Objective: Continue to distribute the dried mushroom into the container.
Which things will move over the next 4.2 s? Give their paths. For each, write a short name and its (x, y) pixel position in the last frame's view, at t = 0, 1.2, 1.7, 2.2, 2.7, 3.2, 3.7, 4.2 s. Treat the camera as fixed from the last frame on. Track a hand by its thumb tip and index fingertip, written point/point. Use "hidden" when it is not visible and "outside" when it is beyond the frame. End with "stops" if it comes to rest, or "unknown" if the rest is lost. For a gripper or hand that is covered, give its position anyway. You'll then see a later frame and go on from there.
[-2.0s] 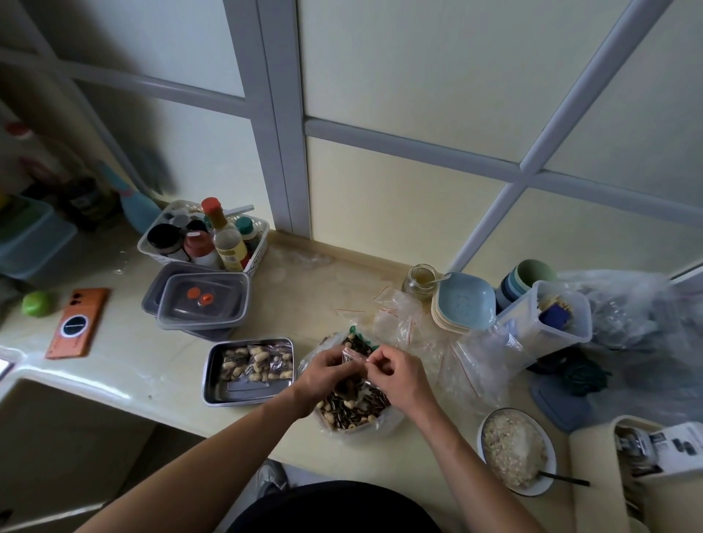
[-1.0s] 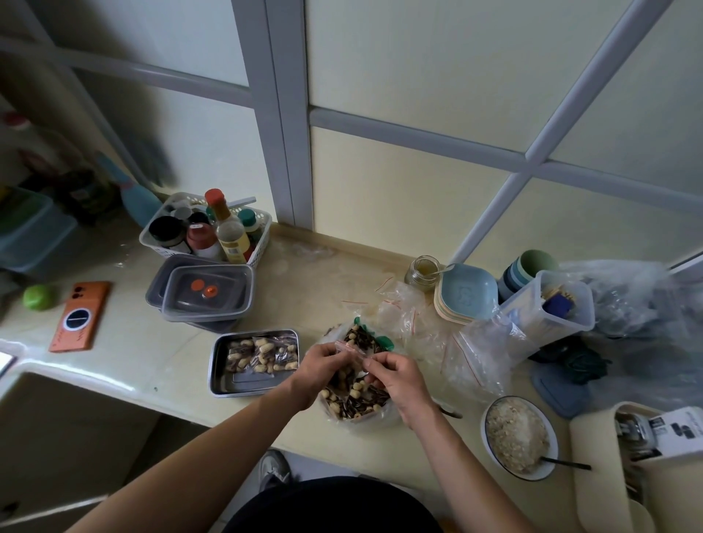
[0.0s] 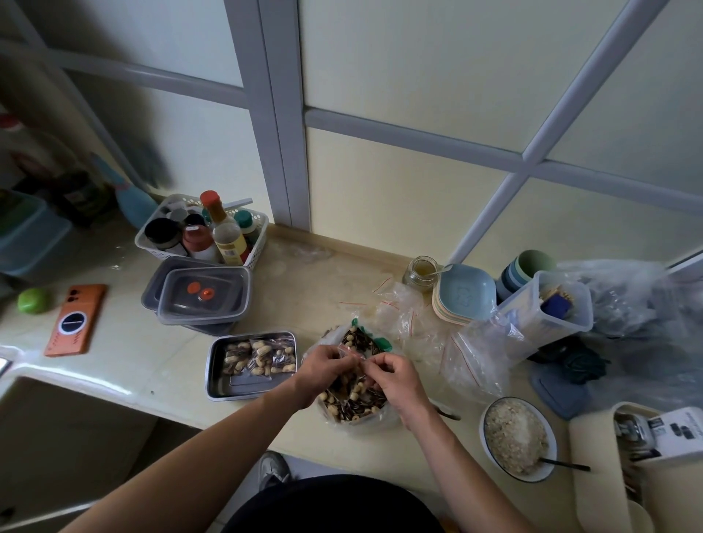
left hand: (356, 360)/(357, 367) (357, 357)/(359, 364) (364, 359)/(367, 362) (361, 354)/(361, 360) (364, 359)/(363, 362) (358, 347)/(357, 355) (361, 348)/(358, 356) (357, 338)/(356, 348)

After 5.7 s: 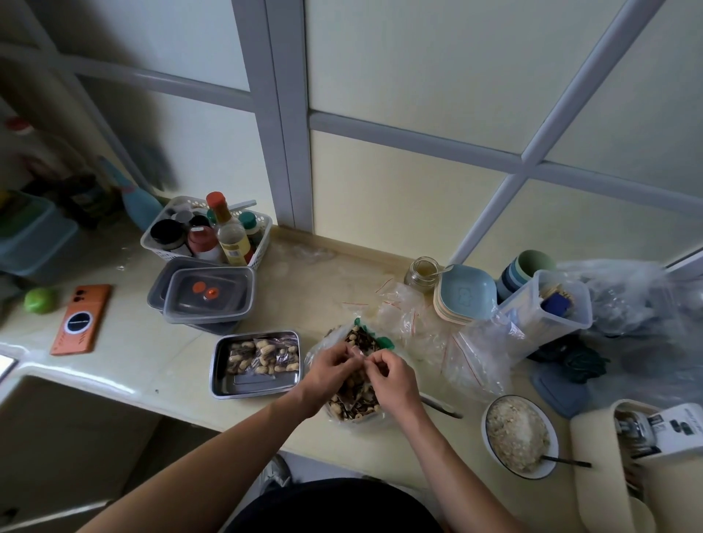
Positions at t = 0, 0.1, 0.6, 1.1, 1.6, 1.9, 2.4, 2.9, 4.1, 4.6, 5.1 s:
small clear zip bag of nuts and seeds: (355, 369) (355, 369) (356, 372) (356, 371) (358, 374) (362, 374) (363, 365) (315, 378) (238, 380) (237, 370) (238, 377)
small clear zip bag: hidden hidden hidden hidden hidden hidden hidden hidden hidden (399, 323) (413, 321)
left hand: (362, 356)/(360, 364) (361, 358)/(360, 365) (361, 361)/(358, 369) (362, 358)/(362, 365) (366, 360)/(366, 364) (367, 358)/(369, 362) (374, 372)/(361, 339) (322, 377)/(322, 374) (200, 387)/(205, 382) (250, 378)/(241, 356) (332, 368)/(344, 363)
right hand: (366, 361)/(366, 368) (365, 362)/(366, 370) (366, 362)/(368, 371) (368, 361)/(371, 368) (372, 362)/(372, 368) (378, 359)/(376, 365) (386, 355)/(378, 351) (316, 378)/(319, 362) (235, 372)/(230, 369) (346, 339)/(337, 333) (428, 341)/(418, 333)

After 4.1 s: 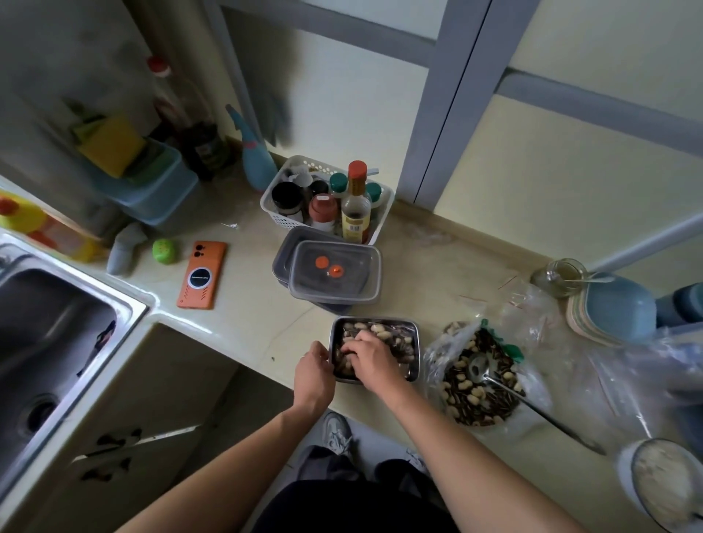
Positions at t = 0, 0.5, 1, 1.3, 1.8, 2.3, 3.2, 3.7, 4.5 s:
small clear zip bag: hidden (547, 338) (553, 334) (574, 346) (575, 374) (572, 394) (555, 402) (558, 405) (510, 418)
left hand: (320, 366)/(325, 362) (372, 367)/(363, 343) (460, 373)/(474, 369) (510, 359)/(519, 358) (558, 355)/(553, 364) (540, 369)/(545, 375) (555, 412)/(520, 383) (542, 406)/(524, 388) (497, 410)/(487, 404)
right hand: (351, 355)/(344, 350) (478, 344)/(467, 336) (564, 357)/(548, 345) (563, 353)/(566, 356) (563, 366)/(562, 369) (553, 378)/(559, 381) (535, 376)/(539, 375) (546, 384)/(534, 380) (532, 439)/(527, 445)

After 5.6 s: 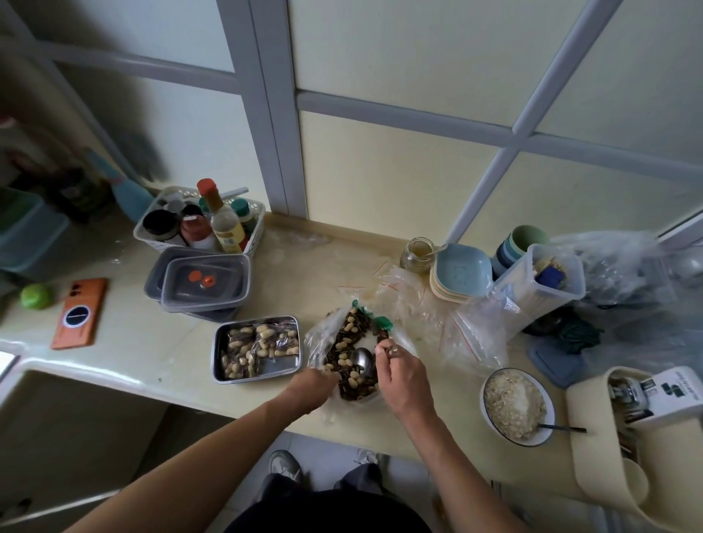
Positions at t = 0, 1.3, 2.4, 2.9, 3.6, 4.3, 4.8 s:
small clear zip bag: (327, 387) (349, 368) (361, 350) (360, 346) (364, 353) stops
long metal spoon: (379, 355) (406, 346) (413, 318) (404, 315) (396, 329) stops
left hand: (327, 371)/(326, 388) (354, 368)/(339, 355) (381, 350)/(371, 351) (374, 352)/(363, 341) (386, 349)/(364, 330) (371, 359)/(358, 335) (378, 350)/(366, 343)
right hand: (384, 346)/(378, 359) (429, 340)/(413, 345) (433, 303)/(418, 315) (421, 303)/(407, 311) (403, 320)/(392, 322) (412, 315)/(404, 320) (404, 315)/(398, 319)

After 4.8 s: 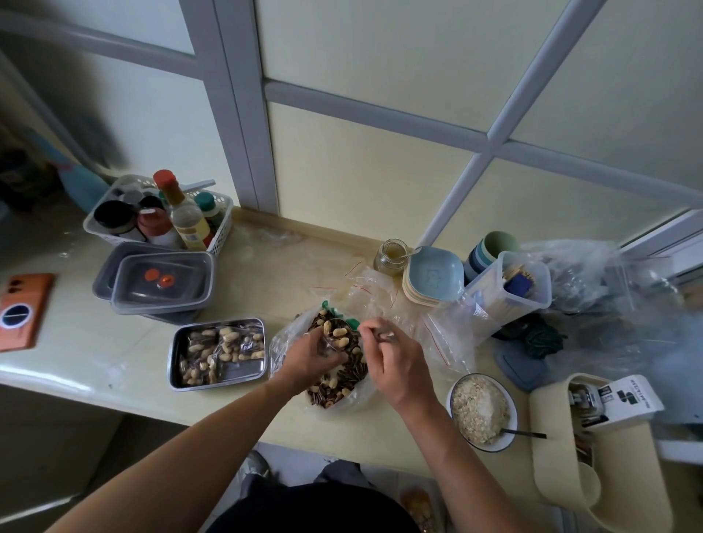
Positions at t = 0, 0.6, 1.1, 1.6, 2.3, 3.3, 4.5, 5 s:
small clear zip bag: (330, 358) (329, 358) (332, 363) (331, 362) (328, 359) (329, 357) (298, 351) (306, 360)
long metal spoon: (360, 335) (357, 346) (363, 352) (362, 352) (354, 346) (350, 342) (349, 380) (376, 384)
left hand: (346, 356)/(334, 349) (345, 346)/(335, 341) (350, 355)/(340, 337) (346, 353)/(336, 336) (343, 350)/(333, 331) (341, 343)/(332, 327) (305, 350)/(299, 341) (310, 365)/(309, 355)
right hand: (370, 325)/(364, 328) (364, 347)/(360, 342) (370, 350)/(365, 344) (370, 354)/(364, 348) (362, 348)/(356, 339) (357, 352)/(351, 343) (357, 373)/(349, 378) (406, 382)/(388, 383)

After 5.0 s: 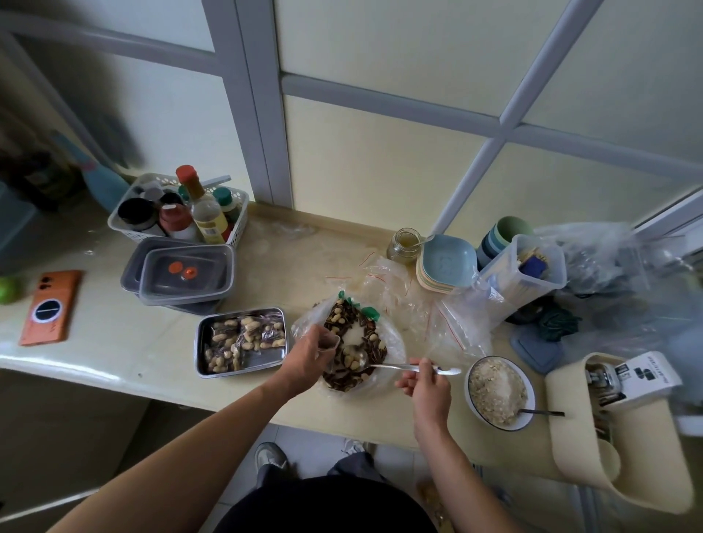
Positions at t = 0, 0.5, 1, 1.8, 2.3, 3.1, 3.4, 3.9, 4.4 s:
small clear zip bag: (326, 345) (341, 352) (339, 349) (346, 349) (351, 340) (347, 339) (342, 336) (336, 349) (345, 346)
long metal spoon: (395, 367) (404, 338) (401, 335) (399, 333) (380, 335) (377, 335) (399, 322) (388, 356) (388, 356)
left hand: (331, 350)/(329, 341) (351, 356)/(341, 348) (338, 344)/(338, 345) (348, 353)/(344, 335) (359, 340)/(346, 314) (363, 334)/(345, 309) (353, 343)/(343, 315) (349, 354)/(344, 344) (355, 357)/(345, 316)
right hand: (425, 364)/(407, 366) (431, 328)/(413, 334) (425, 327)/(410, 330) (422, 325)/(408, 328) (386, 335)/(379, 328) (382, 343)/(375, 335) (417, 324)/(405, 320) (387, 365)/(382, 372) (363, 354)/(351, 345)

